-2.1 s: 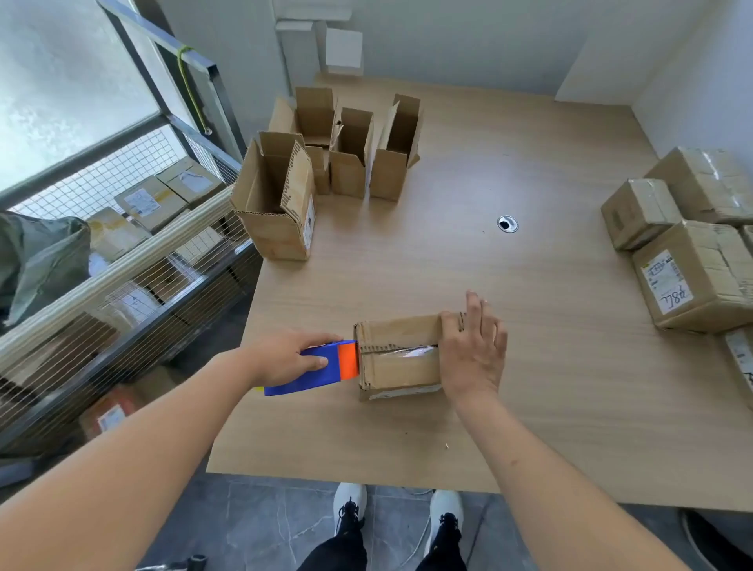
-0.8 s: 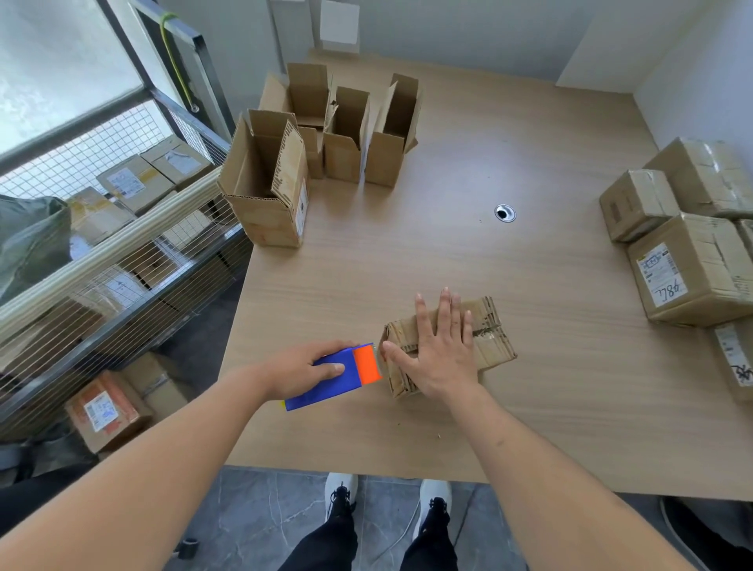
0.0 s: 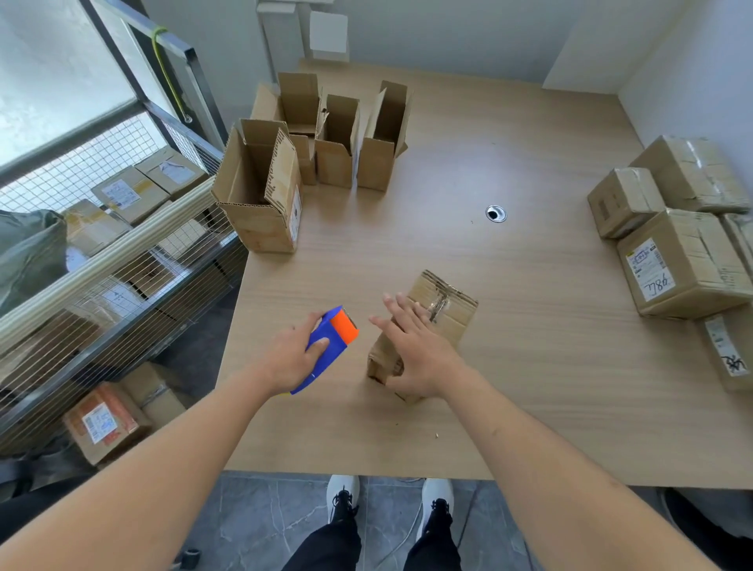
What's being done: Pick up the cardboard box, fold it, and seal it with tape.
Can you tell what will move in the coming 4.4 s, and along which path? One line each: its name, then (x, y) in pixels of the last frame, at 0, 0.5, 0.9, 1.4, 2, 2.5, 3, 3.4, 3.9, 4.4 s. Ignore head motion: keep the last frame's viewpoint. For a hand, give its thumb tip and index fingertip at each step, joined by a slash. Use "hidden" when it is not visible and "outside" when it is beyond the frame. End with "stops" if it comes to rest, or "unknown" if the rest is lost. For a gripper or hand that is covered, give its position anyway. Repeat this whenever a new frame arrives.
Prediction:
blue and orange tape dispenser: (324, 348) (348, 326) (353, 342) (356, 357) (376, 362) (346, 369) (338, 360) (346, 363) (360, 366) (363, 367)
small cardboard box: (424, 333) (419, 316) (421, 319) (421, 319) (421, 319) (421, 319) (421, 319) (421, 319) (430, 311) (431, 302)
left hand: (325, 338)/(326, 312) (340, 334)/(356, 288) (341, 353)/(373, 311) (344, 365)/(379, 323) (364, 358)/(402, 322) (339, 363)/(374, 333) (333, 355)/(364, 326) (341, 356)/(371, 328) (354, 363)/(379, 328) (356, 361)/(377, 325)
right hand: (383, 379)/(374, 315) (416, 370)/(397, 329) (399, 324)/(391, 308) (404, 346)/(399, 331) (430, 355)/(432, 345) (473, 372)/(480, 363) (468, 369)/(471, 361) (460, 362)/(466, 352) (454, 358)/(455, 354) (411, 340)/(420, 306)

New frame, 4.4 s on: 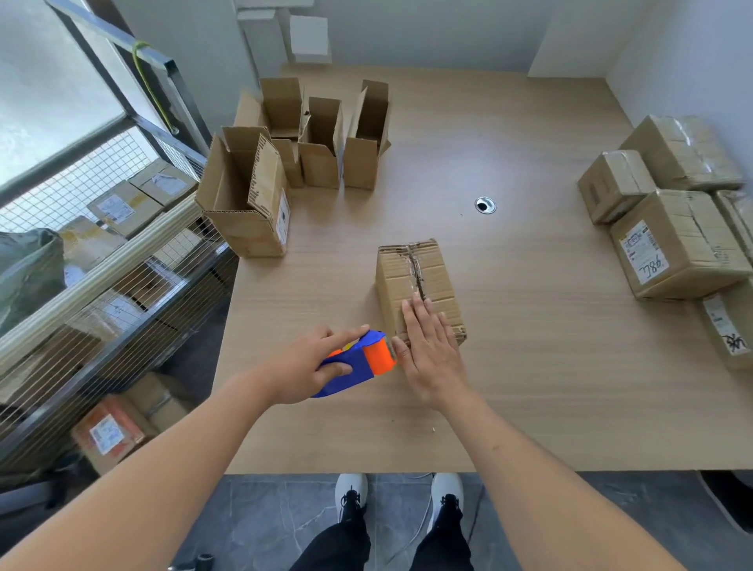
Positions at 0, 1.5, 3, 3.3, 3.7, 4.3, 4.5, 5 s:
blue and orange tape dispenser: (352, 365) (333, 327) (341, 358) (350, 365) (307, 362) (320, 344) (326, 342) (334, 334)
small cardboard box: (419, 297) (421, 307) (402, 303) stops
left hand: (344, 360)/(364, 322) (335, 318)/(331, 285) (338, 356)/(358, 308) (346, 358)/(377, 317) (305, 353)/(339, 321) (321, 334)/(352, 307) (328, 333)/(358, 305) (335, 326)/(363, 297)
right hand: (399, 336)/(407, 302) (407, 352)/(403, 296) (390, 332)/(386, 334) (404, 346)/(401, 348) (447, 352)/(445, 358) (436, 346)/(434, 340) (433, 333)/(438, 318) (441, 311)/(462, 294)

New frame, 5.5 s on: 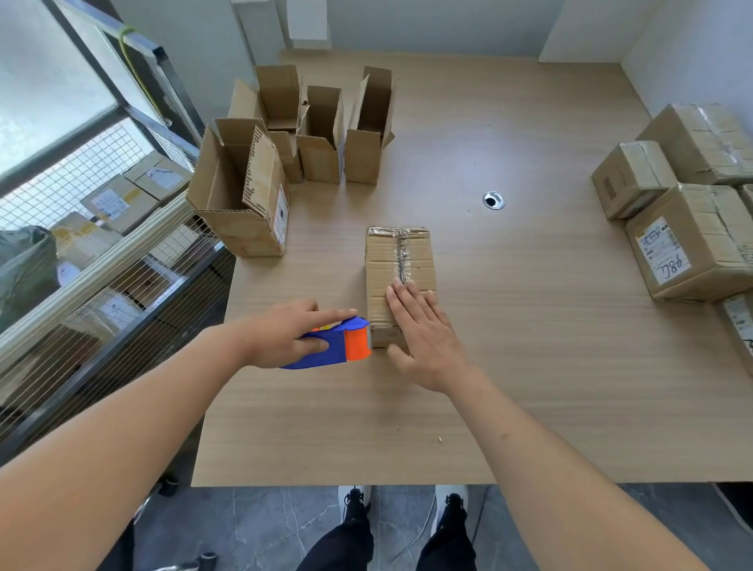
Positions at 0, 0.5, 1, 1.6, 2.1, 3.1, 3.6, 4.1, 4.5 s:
blue and orange tape dispenser: (328, 345) (320, 347) (297, 345) (322, 338) (306, 353) stops
small cardboard box: (400, 284) (394, 280) (395, 279) (390, 275) (392, 276) (407, 279) (437, 280) (450, 299) (448, 309)
left hand: (327, 338)/(355, 304) (310, 342)/(337, 305) (290, 340)/(313, 302) (346, 338)/(333, 303) (335, 357)/(326, 318) (377, 342)/(381, 307) (406, 356)/(397, 319) (395, 370)/(403, 330) (423, 375)/(428, 349)
right hand: (392, 342)/(392, 287) (382, 330)/(390, 290) (377, 331)/(388, 288) (366, 325)/(384, 295) (368, 323)/(385, 298) (404, 342)/(393, 295) (444, 338)/(448, 303) (457, 338)/(453, 300) (428, 369)/(456, 296)

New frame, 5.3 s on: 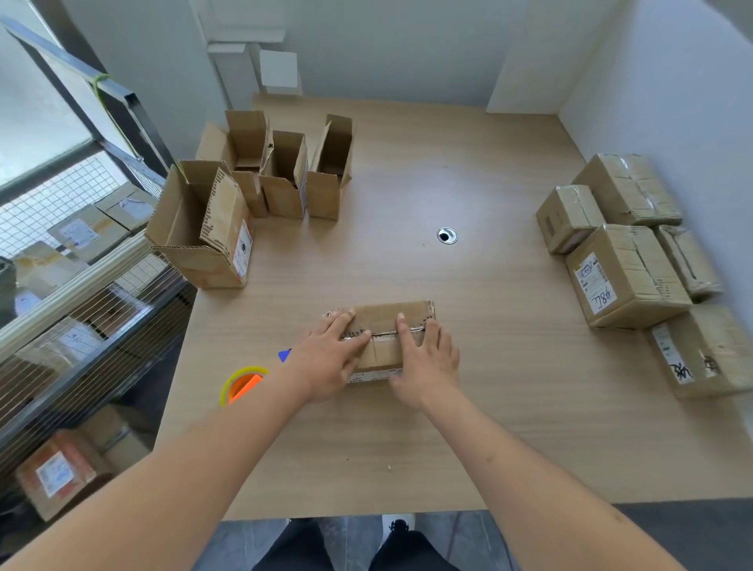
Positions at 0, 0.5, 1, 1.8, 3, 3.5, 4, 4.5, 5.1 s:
small cardboard box: (382, 339) (368, 338) (367, 337) (369, 337) (368, 336) (365, 335) (389, 317) (532, 314) (746, 438)
left hand: (356, 357)/(369, 330) (353, 398)/(365, 362) (342, 403)/(362, 365) (333, 394)/(354, 374) (337, 385)/(348, 381) (308, 345)/(321, 326) (326, 294)/(337, 254) (483, 291)/(491, 236) (722, 424)/(708, 358)
right hand: (395, 376)/(404, 314) (371, 383)/(370, 346) (390, 396)/(387, 373) (399, 405)/(379, 363) (374, 383)/(379, 363) (321, 357)/(378, 321) (347, 324)/(408, 283) (506, 329)/(579, 274) outside

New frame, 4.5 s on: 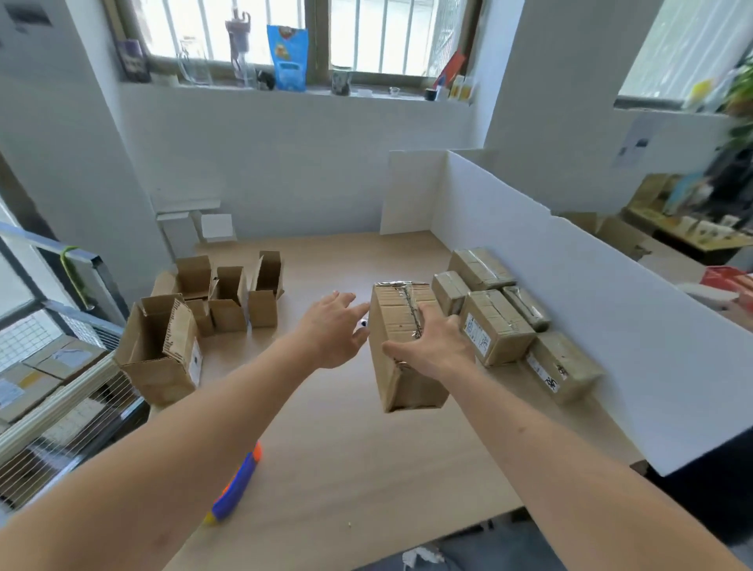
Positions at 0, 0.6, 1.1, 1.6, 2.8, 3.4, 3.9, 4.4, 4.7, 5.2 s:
small cardboard box: (408, 343) (540, 387) (551, 393) (548, 386) (530, 379) stops
cardboard box with white label: (160, 351) (160, 351) (160, 351) (160, 351) (160, 351) (160, 351) (160, 351) (160, 351) (163, 346) (180, 347)
left hand: (368, 328)/(368, 298) (515, 374)/(501, 342) (530, 368)/(521, 346) (538, 358)/(528, 342) (521, 341)/(504, 322) (415, 335)/(395, 314) (274, 367)/(257, 344) (185, 389)/(166, 368) (141, 374)/(133, 352) (116, 372)/(131, 349)
right hand: (383, 344)/(420, 310) (545, 397)/(565, 349) (552, 393)/(567, 361) (559, 384)/(563, 355) (532, 338)/(522, 317) (432, 334)/(418, 310) (292, 363)/(287, 338) (210, 379)/(208, 355) (160, 375)/(166, 354) (158, 363)/(157, 362)

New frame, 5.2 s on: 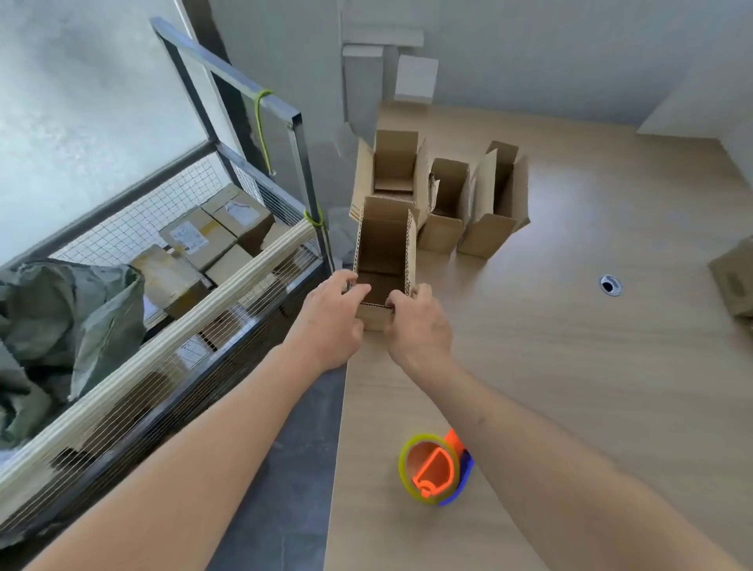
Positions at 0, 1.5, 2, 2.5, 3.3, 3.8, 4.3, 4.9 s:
blue and orange tape dispenser: (437, 465) (437, 465) (437, 465) (437, 465) (474, 397) (505, 421) (511, 422) (510, 425)
cardboard box with white label: (384, 265) (556, 401) (561, 408) (562, 404) (538, 427) (534, 446) (563, 461) (563, 461)
left hand: (353, 319)/(364, 286) (554, 432)/(564, 429) (557, 425)/(535, 341) (517, 418)/(513, 381) (488, 445)/(486, 374) (481, 458)/(560, 417) (484, 452)/(579, 427) (488, 455)/(580, 430)
right hand: (396, 315)/(392, 310) (642, 414)/(619, 383) (619, 434)/(645, 413) (578, 416)/(573, 381) (547, 438)/(548, 396) (582, 430)/(560, 401) (578, 440)/(566, 426) (567, 425)/(559, 430)

